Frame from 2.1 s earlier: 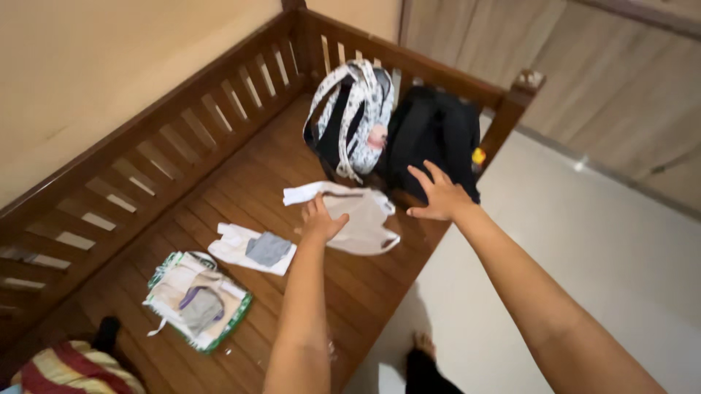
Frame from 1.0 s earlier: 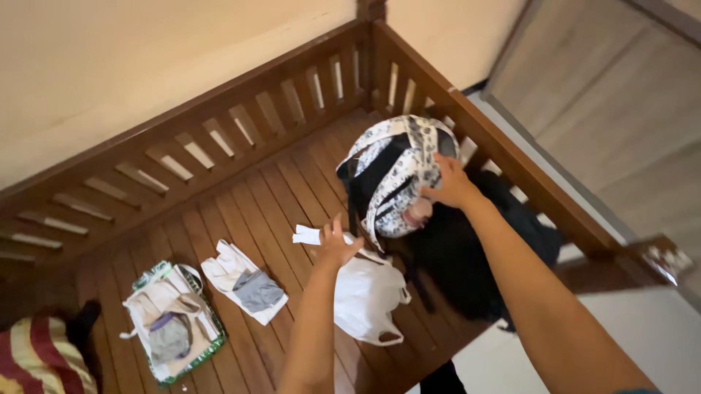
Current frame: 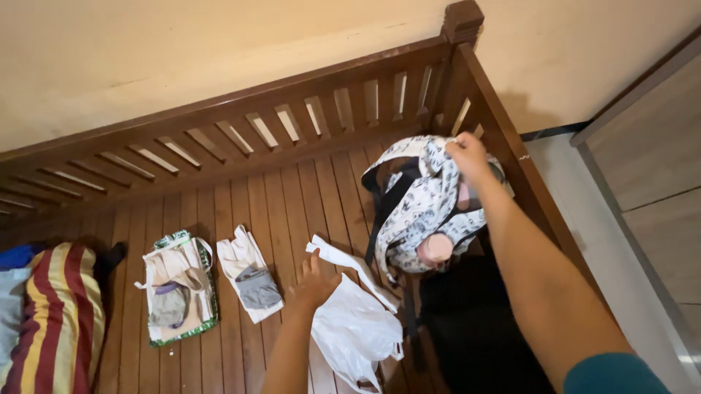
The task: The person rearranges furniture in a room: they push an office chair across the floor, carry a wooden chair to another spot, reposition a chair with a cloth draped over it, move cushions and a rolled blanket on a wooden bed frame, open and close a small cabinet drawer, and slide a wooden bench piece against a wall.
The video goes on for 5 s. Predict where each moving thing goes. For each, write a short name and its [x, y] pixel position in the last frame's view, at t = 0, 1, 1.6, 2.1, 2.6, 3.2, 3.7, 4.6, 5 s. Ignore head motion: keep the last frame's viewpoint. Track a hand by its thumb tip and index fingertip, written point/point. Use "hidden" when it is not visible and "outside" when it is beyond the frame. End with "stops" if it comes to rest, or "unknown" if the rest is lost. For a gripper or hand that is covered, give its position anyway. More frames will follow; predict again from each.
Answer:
black backpack: [482, 326] [498, 345] [493, 293] [472, 312] [472, 312] [472, 312] [472, 312] hidden hidden
white plastic bag: [355, 332] [355, 332] [355, 332] [355, 332] [355, 332] [397, 342] [407, 365] hidden hidden
white plastic bag folded into a strip: [350, 266] [350, 266] [350, 266] [350, 266] [345, 270] [351, 302] [380, 316] hidden hidden
left hand: [345, 273]/[316, 243] [385, 301]/[364, 264] [338, 334]/[312, 303] [316, 369]/[294, 340] [319, 356]/[310, 331] [360, 329]/[361, 322] [327, 346]/[321, 332] outside outside
right hand: [441, 136]/[445, 140] [498, 326]/[517, 282] [508, 276]/[521, 245] [385, 316]/[387, 286] [364, 314]/[377, 291] [369, 371]/[377, 342] [401, 357]/[400, 349] [107, 390]/[104, 358] outside/[50, 376]

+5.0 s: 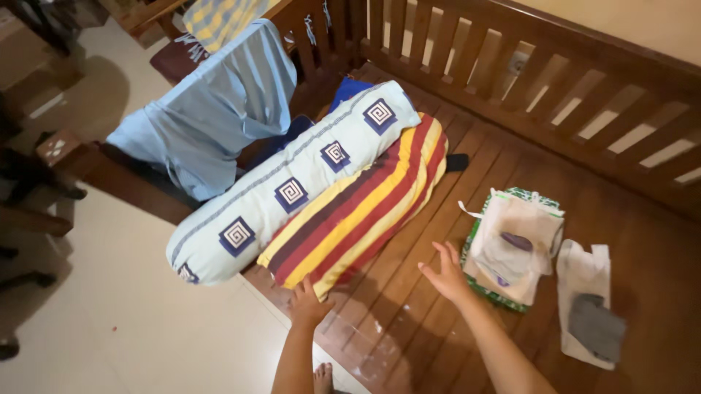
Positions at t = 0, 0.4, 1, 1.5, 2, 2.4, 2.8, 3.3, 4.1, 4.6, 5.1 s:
red and yellow striped pillow: [359, 208] [367, 214] [376, 233] [344, 205] [327, 238] [299, 229] [237, 262] [237, 262] hidden hidden hidden
left hand: [339, 299]/[306, 268] [322, 276]/[291, 243] [323, 270]/[318, 249] [267, 260]/[258, 239] [262, 292]/[253, 269] [255, 285]/[243, 251] [145, 254]/[104, 223] outside outside outside unknown
right hand: [414, 260]/[433, 234] [376, 207]/[403, 202] [418, 231]/[421, 219] [407, 188]/[422, 158] [321, 239]/[348, 238] [297, 220]/[322, 202] [184, 185]/[200, 130] outside outside outside outside

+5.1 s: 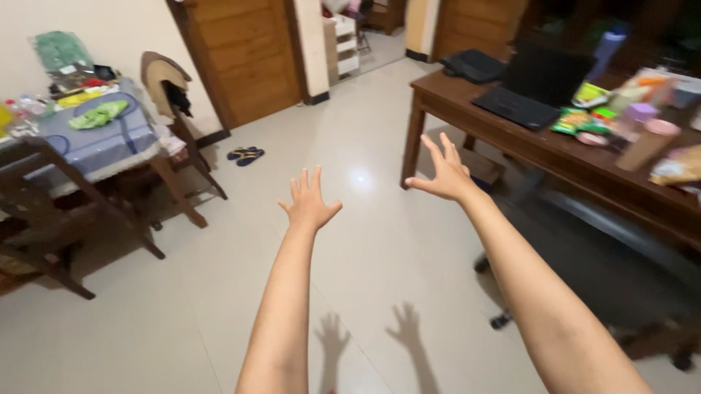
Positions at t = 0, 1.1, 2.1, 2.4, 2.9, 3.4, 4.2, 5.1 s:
left hand: [338, 208]/[316, 168] [321, 78]/[305, 55] [342, 44]/[333, 28] [348, 27]/[337, 11] [355, 14]/outside [369, 12]/[359, 2] outside outside
right hand: [409, 187]/[425, 139] [369, 67]/[380, 40] [380, 33]/[392, 17] [381, 12]/outside [382, 8]/outside outside outside outside

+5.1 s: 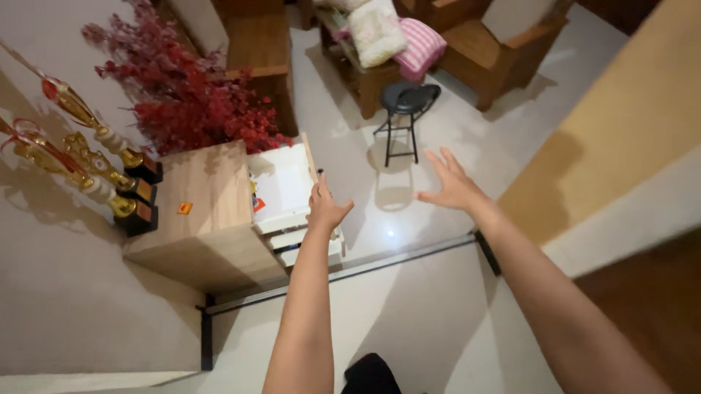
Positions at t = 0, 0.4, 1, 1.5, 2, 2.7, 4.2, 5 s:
wooden drawer with yellow and red items: [283, 186] [283, 186] [283, 186] [283, 186] [283, 186] [283, 186] [270, 201] [256, 192]
left hand: [354, 203]/[322, 169] [341, 160]/[306, 137] [315, 114]/[283, 105] [305, 118]/[276, 116] [285, 136]/[256, 138] [271, 155]/[245, 164] [303, 219]/[271, 217] [258, 229]/[239, 218]
right hand: [415, 197]/[426, 148] [383, 156]/[377, 114] [345, 92]/[335, 58] [331, 97]/[311, 69] [297, 125]/[270, 107] [285, 126]/[251, 116] [282, 164]/[266, 149] [281, 170]/[264, 155]

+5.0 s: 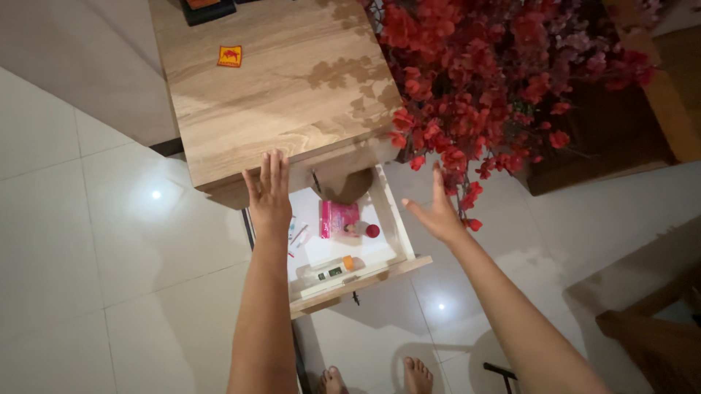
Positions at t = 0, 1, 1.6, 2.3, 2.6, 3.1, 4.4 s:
wooden drawer with yellow and red items: [312, 173] [333, 172] stops
wooden drawer with pink packet and thermometer: [340, 235] [343, 233] [340, 217] [339, 194] stops
wooden drawer with black booklet: [355, 268] [355, 268] [355, 268] [355, 268] [355, 268] [355, 268] [351, 224]
left hand: [277, 185]/[285, 151] [329, 310]/[330, 265] [314, 275]/[323, 246] [321, 248]/[316, 211] [319, 232]/[314, 198] [322, 231]/[317, 198] [342, 279]/[360, 261]
right hand: [405, 201]/[439, 162] [390, 311]/[383, 270] [382, 279]/[374, 237] [368, 233]/[368, 198] [366, 226]/[364, 185] [367, 256]/[361, 221] [385, 249]/[382, 238]

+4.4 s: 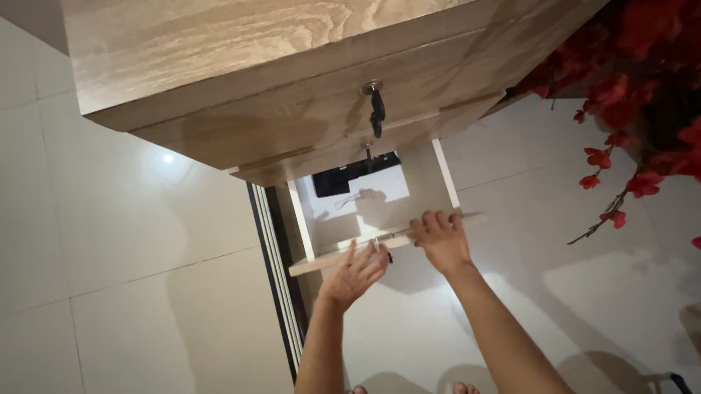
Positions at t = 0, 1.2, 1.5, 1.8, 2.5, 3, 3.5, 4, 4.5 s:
wooden drawer with black booklet: [372, 202] [366, 168] [363, 166] [355, 165] [355, 165] [355, 165] [355, 165] [355, 165] hidden
left hand: [355, 279]/[383, 256] [337, 206]/[350, 174] [342, 205]/[346, 172] [380, 220]/[363, 170] outside unknown
right hand: [420, 242]/[417, 227] [404, 187]/[395, 149] [407, 200]/[399, 154] [417, 221]/[424, 164] outside unknown

